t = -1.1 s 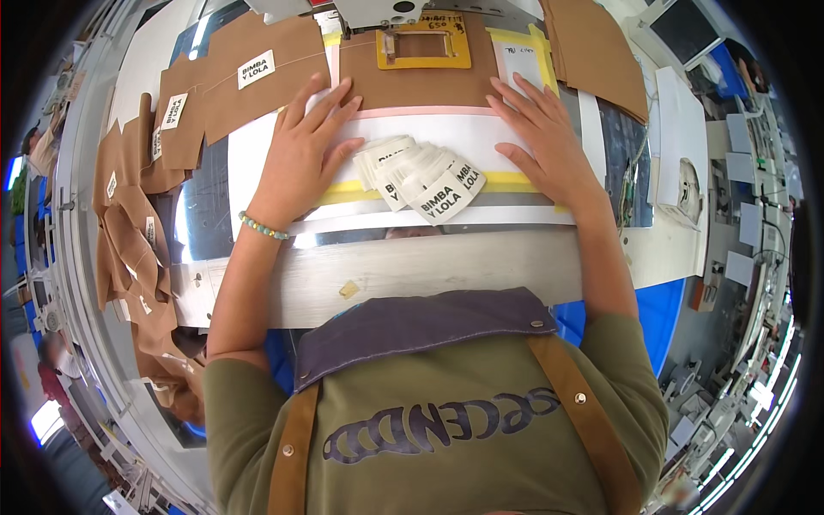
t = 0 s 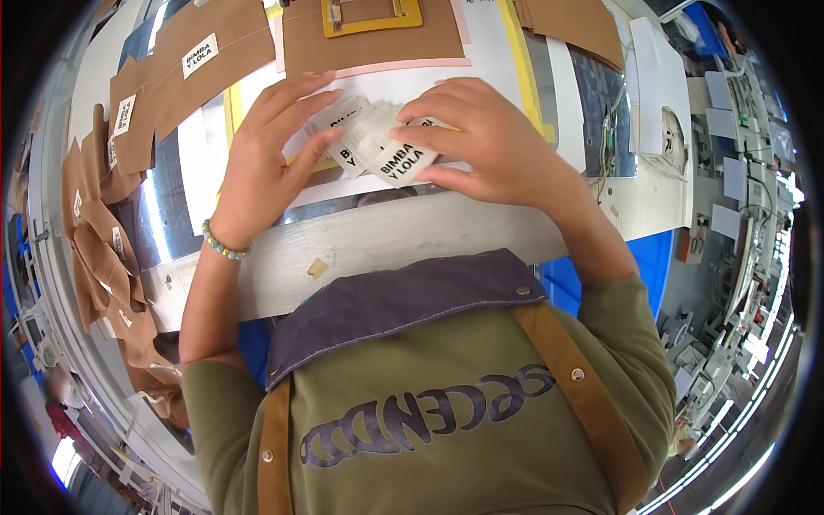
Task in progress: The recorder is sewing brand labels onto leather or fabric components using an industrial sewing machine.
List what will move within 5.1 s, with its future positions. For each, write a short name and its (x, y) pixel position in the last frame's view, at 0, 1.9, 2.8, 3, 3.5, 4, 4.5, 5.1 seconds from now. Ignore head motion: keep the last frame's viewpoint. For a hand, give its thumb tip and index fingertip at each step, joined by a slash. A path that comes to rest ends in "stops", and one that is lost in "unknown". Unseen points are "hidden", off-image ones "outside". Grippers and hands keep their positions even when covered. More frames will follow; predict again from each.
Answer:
brown fabric panel: (371, 36) (371, 36) (371, 36) (372, 36) (365, 27) (361, 19) (372, 14) (340, 36)
white brand label: (400, 160) (368, 15) (363, 16) (363, 17) (362, 11) (360, 1) outside (332, 19)
pile of white brand labels: (373, 139) (378, 104) stops
left hand: (327, 133)/(335, 94) (358, 62)/(361, 21) (318, 59)/(318, 24) (318, 61)/(319, 24) (316, 65)/(316, 26) (305, 64)/(310, 25) (323, 53)/(327, 12) (322, 52)/(336, 23)
right hand: (423, 173)/(402, 139) (404, 28)/(388, 16) (392, 39)/(368, 23) (387, 31)/(360, 22) (380, 29)/(358, 21) (370, 17)/(354, 6) outside outside

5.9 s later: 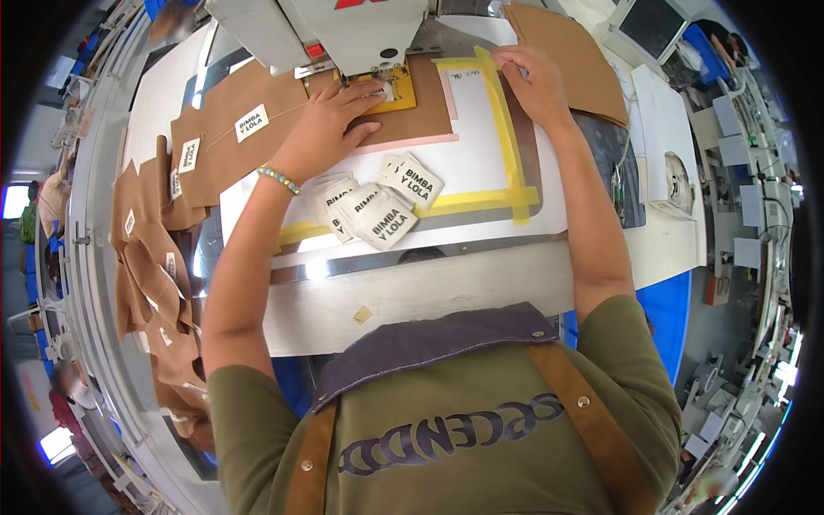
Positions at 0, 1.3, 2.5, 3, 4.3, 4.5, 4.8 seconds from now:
brown fabric panel: (382, 106) (395, 95) (295, 110) (299, 102) (292, 105) stops
brown fabric panel: hidden hidden (576, 98) (576, 98) (557, 64) (509, 91) (454, 99)
brown fabric panel: (251, 126) (251, 126) (211, 123) stops
white brand label: (375, 93) (392, 88) (285, 108) (289, 98) stops
left hand: (369, 126)/(381, 98) (341, 120)/(346, 99) (252, 155)/(263, 116) (312, 153)/(302, 112) (426, 158)/(439, 122) (438, 143)/(447, 120) (399, 147)/(409, 137)
right hand: (503, 61)/(498, 56) (444, 127)/(447, 117) (512, 186)/(508, 166) (550, 132)/(549, 102) (536, 90)/(525, 78) (482, 143)/(462, 133) (496, 145)/(481, 133)

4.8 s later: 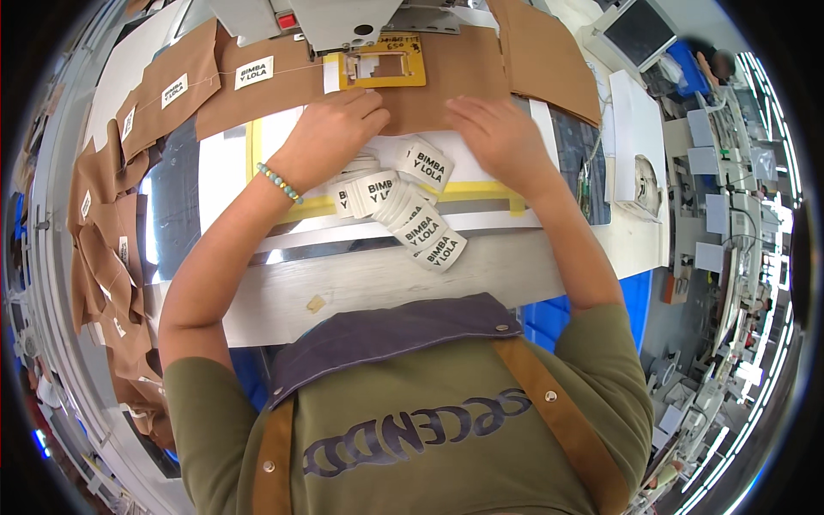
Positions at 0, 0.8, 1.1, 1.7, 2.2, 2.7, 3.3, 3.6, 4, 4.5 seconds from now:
brown fabric panel: (257, 80) (257, 80) (251, 77) (230, 86) stops
brown fabric panel: (427, 82) (383, 83) (382, 81) (376, 84) (381, 89) (385, 87) (381, 118) stops
white brand label: (254, 73) (254, 73) (251, 72) (224, 82) stops
pile of white brand labels: (399, 201) (399, 201) (399, 201) (399, 201) (399, 201) (399, 201) (399, 201) (396, 203) (397, 184) (395, 174)
left hand: (364, 129)/(375, 119) (328, 158)/(335, 119) (291, 119)/(291, 81) (251, 134)/(241, 94) (312, 161)/(312, 112) (314, 166)/(316, 122) (304, 157)/(312, 123) (338, 193)/(349, 146) (370, 200)/(401, 150) (371, 208)/(387, 143)
right hand: (465, 133)/(451, 119) (445, 144)/(440, 99) (451, 148)/(445, 105) (447, 148)/(438, 104) (458, 153)/(452, 106) (452, 156)/(446, 114) (458, 167)/(450, 119) (443, 256)/(444, 210) (407, 204)/(427, 192) (423, 213)/(418, 186)

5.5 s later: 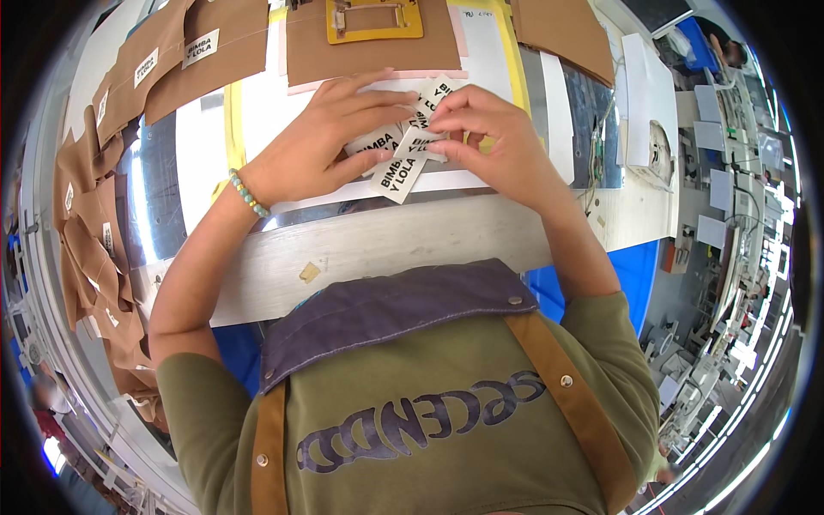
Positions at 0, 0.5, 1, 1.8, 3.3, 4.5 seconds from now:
brown fabric panel: (372, 42) (372, 42) (372, 42) (372, 42) (371, 16) (341, 27)
white brand label: (422, 144) (390, 73) (375, 22) (374, 20) (358, 8) (329, 24)
pile of white brand labels: (397, 142) (392, 124) stops
left hand: (380, 144)/(410, 107) (369, 78)/(373, 59) (328, 55)/(338, 28) (334, 58)/(349, 27) (288, 64)/(298, 31) (319, 59)/(332, 31)
right hand: (432, 148)/(431, 133) (404, 65)/(396, 60) (386, 8)/(388, 8) (411, 32)/(394, 23) (387, 17)/(355, 14) outside

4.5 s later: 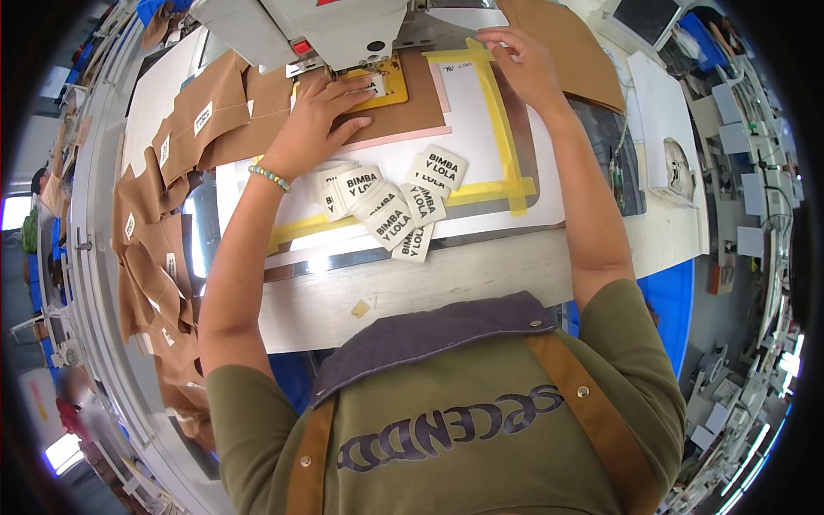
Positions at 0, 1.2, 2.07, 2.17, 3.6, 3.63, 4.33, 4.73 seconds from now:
brown fabric panel: (373, 100) (368, 89) (388, 89) (401, 92) (281, 107) (281, 106) (267, 101) (265, 114)
brown fabric panel: (569, 51) (569, 51) (569, 51) (569, 51) (567, 60) (567, 59) (567, 52) (547, 78)
white brand label: (366, 88) (361, 73) (386, 80) (398, 84) (270, 110) (271, 109) (260, 106) (259, 109)
left hand: (361, 120)/(369, 93) (356, 99)/(360, 78) (329, 118)/(334, 89) (341, 113)/(347, 91) (255, 139)/(258, 107) (270, 136)/(271, 106) (269, 128)/(261, 100) (401, 134)/(413, 100)
right hand: (492, 45)/(480, 39) (482, 52)/(472, 43) (443, 121)/(444, 94) (455, 132)/(457, 106) (550, 85)/(547, 73) (549, 85)/(546, 73) (555, 69)/(547, 69) (478, 101)/(469, 92)

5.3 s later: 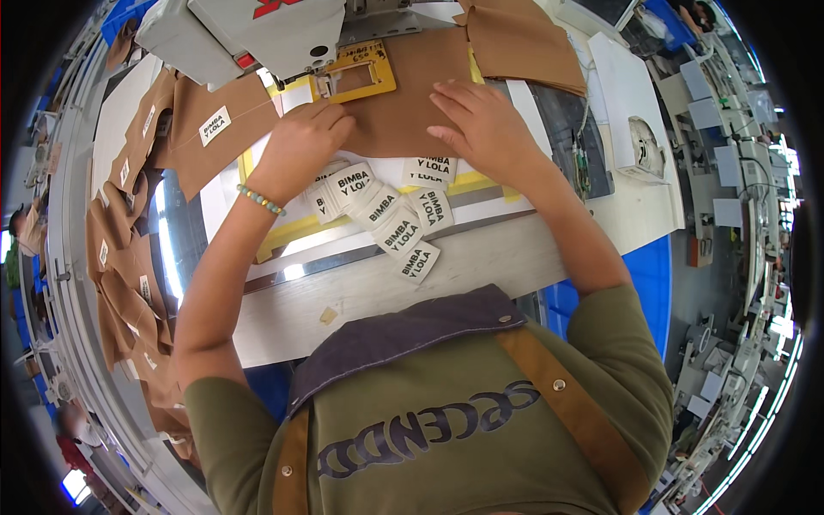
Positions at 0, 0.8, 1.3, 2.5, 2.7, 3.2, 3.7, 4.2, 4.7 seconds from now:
brown fabric panel: (402, 98) (354, 98) stops
white brand label: hidden hidden (436, 161) (429, 139) (378, 94) (343, 90) (348, 85) (354, 85) (345, 87)
left hand: (331, 137)/(344, 124) (304, 174)/(302, 133) (287, 173)/(290, 140) (276, 163)/(280, 132) (305, 160)/(310, 130) (339, 138)/(343, 106) (335, 139)/(341, 100) (336, 129)/(340, 90) (325, 131)/(331, 95)
right hand: (433, 135)/(432, 102) (438, 147)/(427, 106) (441, 145)/(425, 103) (442, 148)/(436, 135) (397, 98)/(387, 89) (372, 100)/(362, 94) (379, 101)/(365, 88) (375, 110)/(376, 83) (377, 101)/(350, 91)

